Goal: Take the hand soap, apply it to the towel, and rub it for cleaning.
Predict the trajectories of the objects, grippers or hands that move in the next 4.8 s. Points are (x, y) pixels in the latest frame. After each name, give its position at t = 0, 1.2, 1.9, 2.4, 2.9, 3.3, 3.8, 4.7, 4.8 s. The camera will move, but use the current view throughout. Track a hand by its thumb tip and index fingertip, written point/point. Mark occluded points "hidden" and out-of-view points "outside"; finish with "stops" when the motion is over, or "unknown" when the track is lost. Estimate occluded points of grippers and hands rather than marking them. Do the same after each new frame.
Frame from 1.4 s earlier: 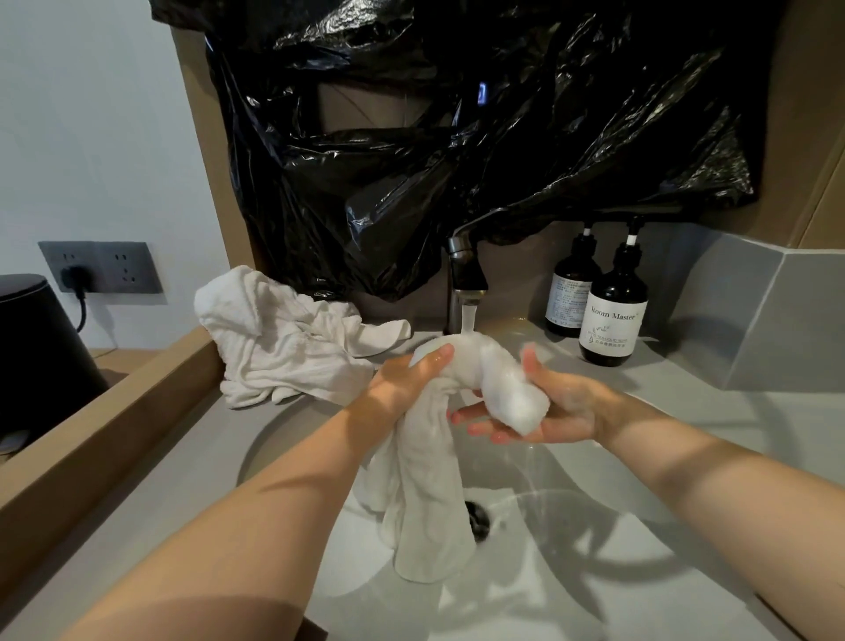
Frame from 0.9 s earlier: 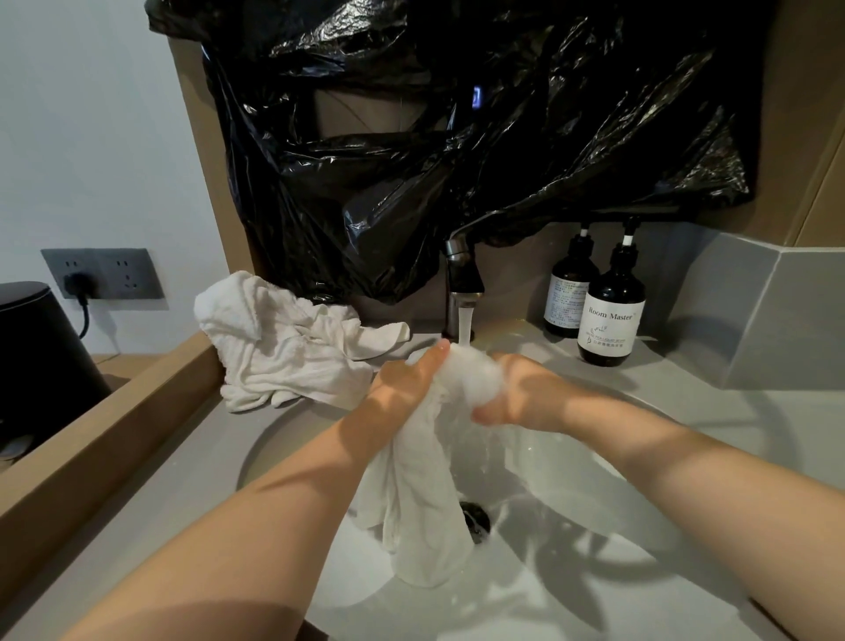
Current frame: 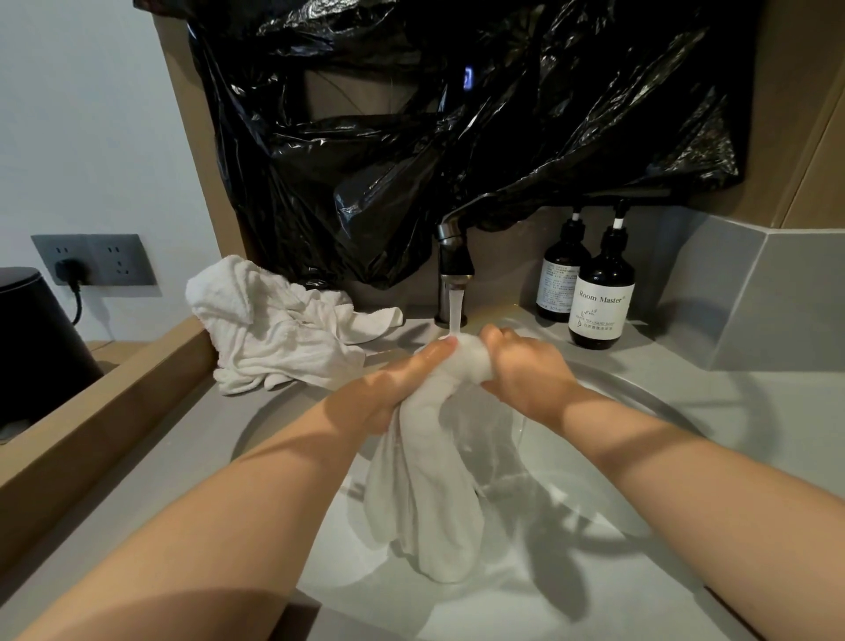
white towel: (429, 436) (398, 432) (423, 423) (422, 410) (416, 410) (412, 424) (434, 444) (449, 399) (454, 407)
left hand: (452, 338)/(460, 370) (411, 325)/(397, 352) (454, 344)/(446, 373) (431, 310)/(428, 339) (420, 308)/(417, 338) (421, 318)/(423, 338) (479, 390)/(454, 401) (401, 317)/(429, 335) (401, 314)/(436, 329)
right hand: (476, 372)/(485, 340) (441, 390)/(457, 344) (488, 341)/(478, 392) (493, 316)/(450, 391) (432, 396)/(447, 374) (450, 373)/(465, 339) (480, 343)/(497, 337) (482, 338)/(439, 409) (480, 337)/(435, 403)

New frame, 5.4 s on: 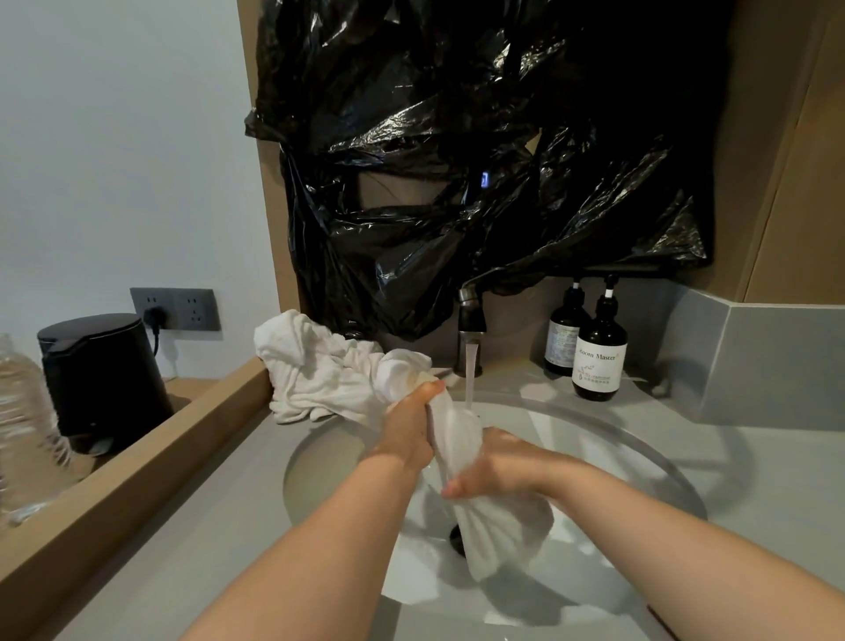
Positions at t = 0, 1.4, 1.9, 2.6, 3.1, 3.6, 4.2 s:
white towel: (458, 443) (483, 412) (482, 398) (468, 411) (465, 404) (466, 402) (477, 431)
left hand: (449, 388)/(452, 392) (454, 373)/(473, 375) (448, 362)/(460, 365) (453, 384)/(426, 396) (442, 376)/(384, 393) (426, 365)/(411, 380) (433, 458)/(422, 495)
right hand: (442, 489)/(450, 462) (520, 389)/(514, 417) (525, 362)/(476, 411) (487, 423)/(481, 416) (480, 442)/(478, 429) (498, 442)/(496, 422) (524, 436)/(494, 426)

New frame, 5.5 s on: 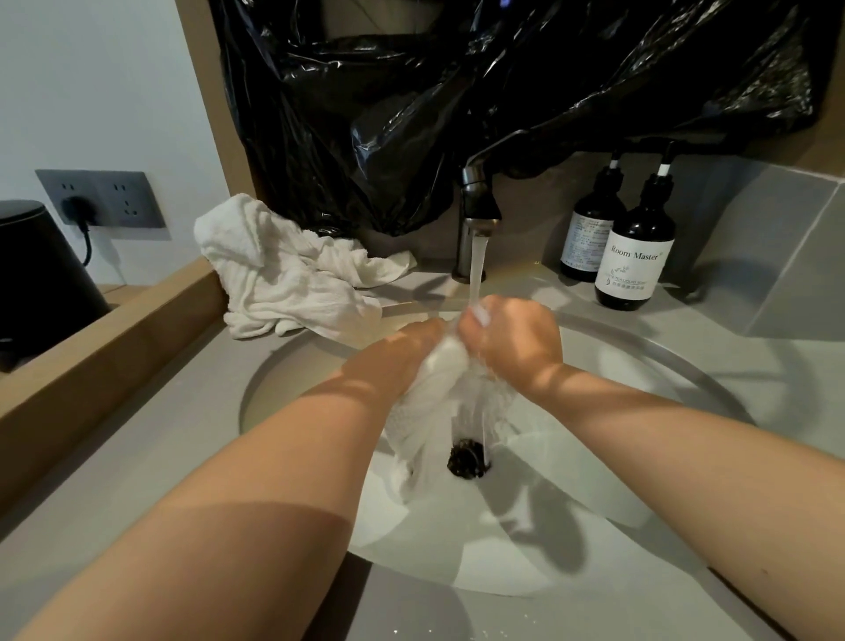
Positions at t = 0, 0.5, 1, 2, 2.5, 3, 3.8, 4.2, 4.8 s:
white towel: (436, 383) (438, 377) (451, 389) (442, 374) (432, 402) (444, 396) (445, 389) (484, 364) (451, 386)
left hand: (438, 316)/(439, 325) (436, 338)/(432, 358) (451, 321)/(437, 356) (442, 314)/(451, 325) (429, 339)/(440, 355) (441, 329)/(444, 347) (454, 296)/(437, 319) (501, 352)/(474, 374) (456, 285)/(443, 315)
right hand: (470, 312)/(488, 339) (481, 307)/(478, 338) (462, 308)/(480, 324) (495, 288)/(478, 328) (471, 321)/(469, 334) (460, 315)/(458, 319) (467, 370)/(466, 371) (503, 316)/(485, 330) (464, 365)/(459, 347)

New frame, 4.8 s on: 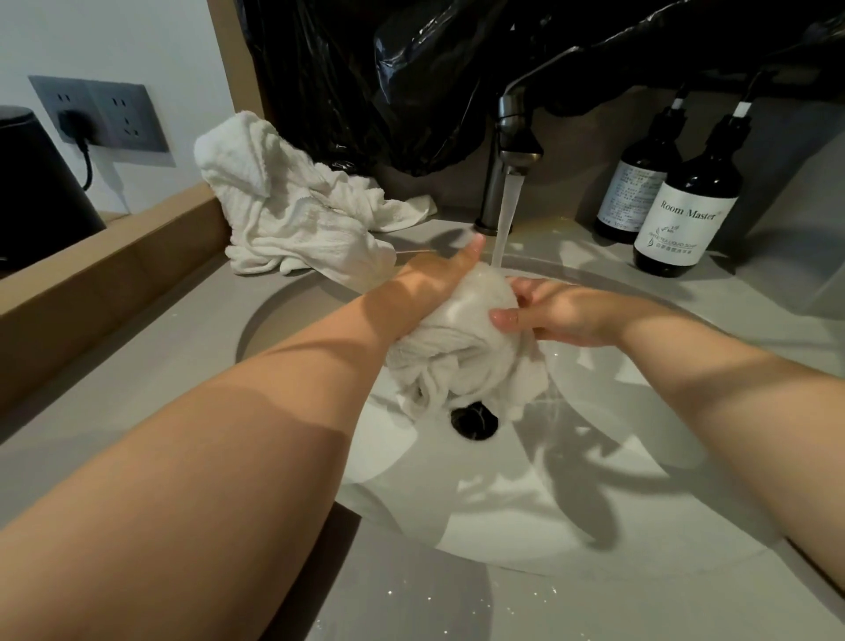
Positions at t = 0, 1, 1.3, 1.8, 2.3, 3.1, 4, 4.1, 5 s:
white towel: (465, 344) (504, 322) (482, 403) (483, 385) (477, 377) (491, 376) (477, 400) (474, 399) (503, 344)
left hand: (480, 234)/(461, 268) (485, 417)/(479, 373) (472, 362)/(447, 358) (504, 315)/(480, 325) (487, 322)/(461, 318) (505, 347)/(471, 325) (435, 316)/(427, 327) (445, 334)/(433, 339) (495, 332)/(480, 319)
right hand: (481, 322)/(476, 304) (548, 229)/(543, 238) (536, 340)/(542, 353) (510, 345)/(502, 327) (531, 302)/(537, 329) (496, 325)/(495, 312) (505, 331)/(509, 338) (486, 358)/(494, 345) (514, 288)/(515, 340)

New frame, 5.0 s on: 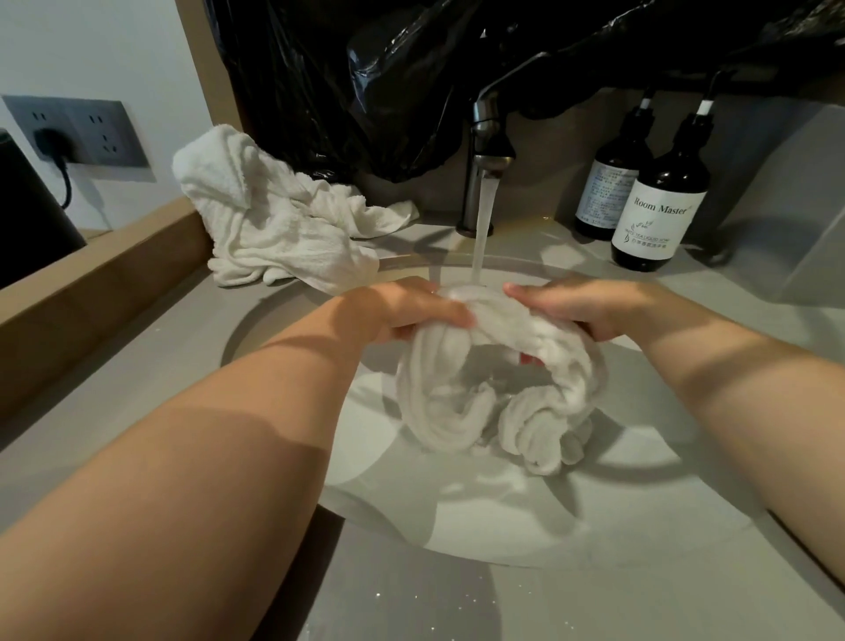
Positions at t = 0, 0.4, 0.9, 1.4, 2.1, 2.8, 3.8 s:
white towel: (488, 344) (494, 344) (497, 345) (489, 376) (480, 387) (495, 370) (443, 368)
left hand: (480, 332)/(465, 320) (496, 255)/(482, 291) (496, 349)/(481, 315) (480, 305)/(461, 313) (448, 304)/(442, 333) (496, 343)/(475, 328) (447, 304)/(414, 342)
right hand: (496, 288)/(501, 339) (489, 321)/(478, 314) (506, 257)/(496, 258) (508, 309)/(501, 313) (477, 318)/(479, 327) (500, 330)/(502, 325) (511, 311)/(530, 327)

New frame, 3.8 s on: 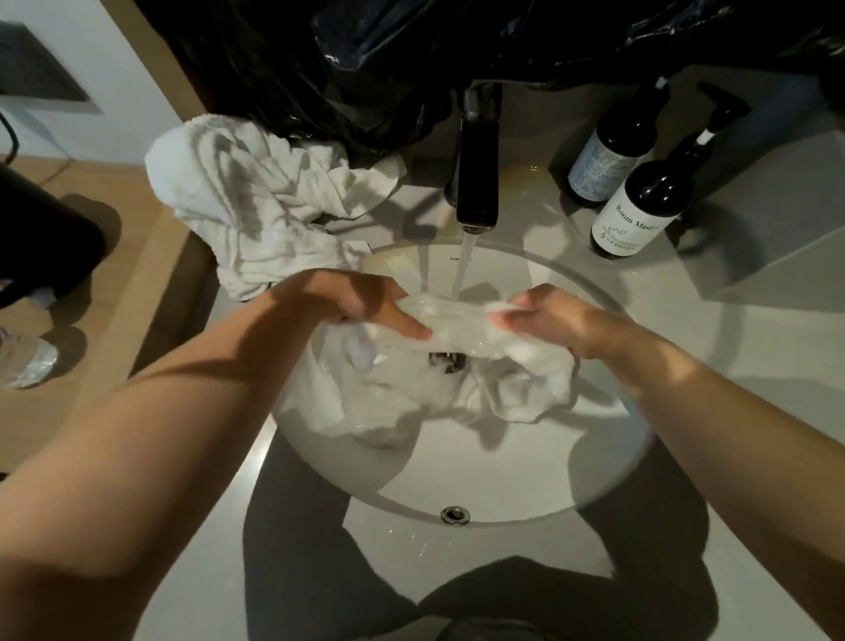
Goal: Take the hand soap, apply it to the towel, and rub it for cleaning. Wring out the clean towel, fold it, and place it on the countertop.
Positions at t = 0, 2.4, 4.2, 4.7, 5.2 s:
white towel: (429, 354) (464, 348) (427, 371) (446, 366) (464, 360)
dark metal faucet lever: (512, 73) (512, 73) (524, 99) stops
left hand: (431, 340)/(405, 339) (438, 323)/(443, 302) (435, 367)/(435, 349) unknown
right hand: (485, 320)/(500, 330) (501, 333)/(469, 350) (546, 213)/(536, 215) unknown

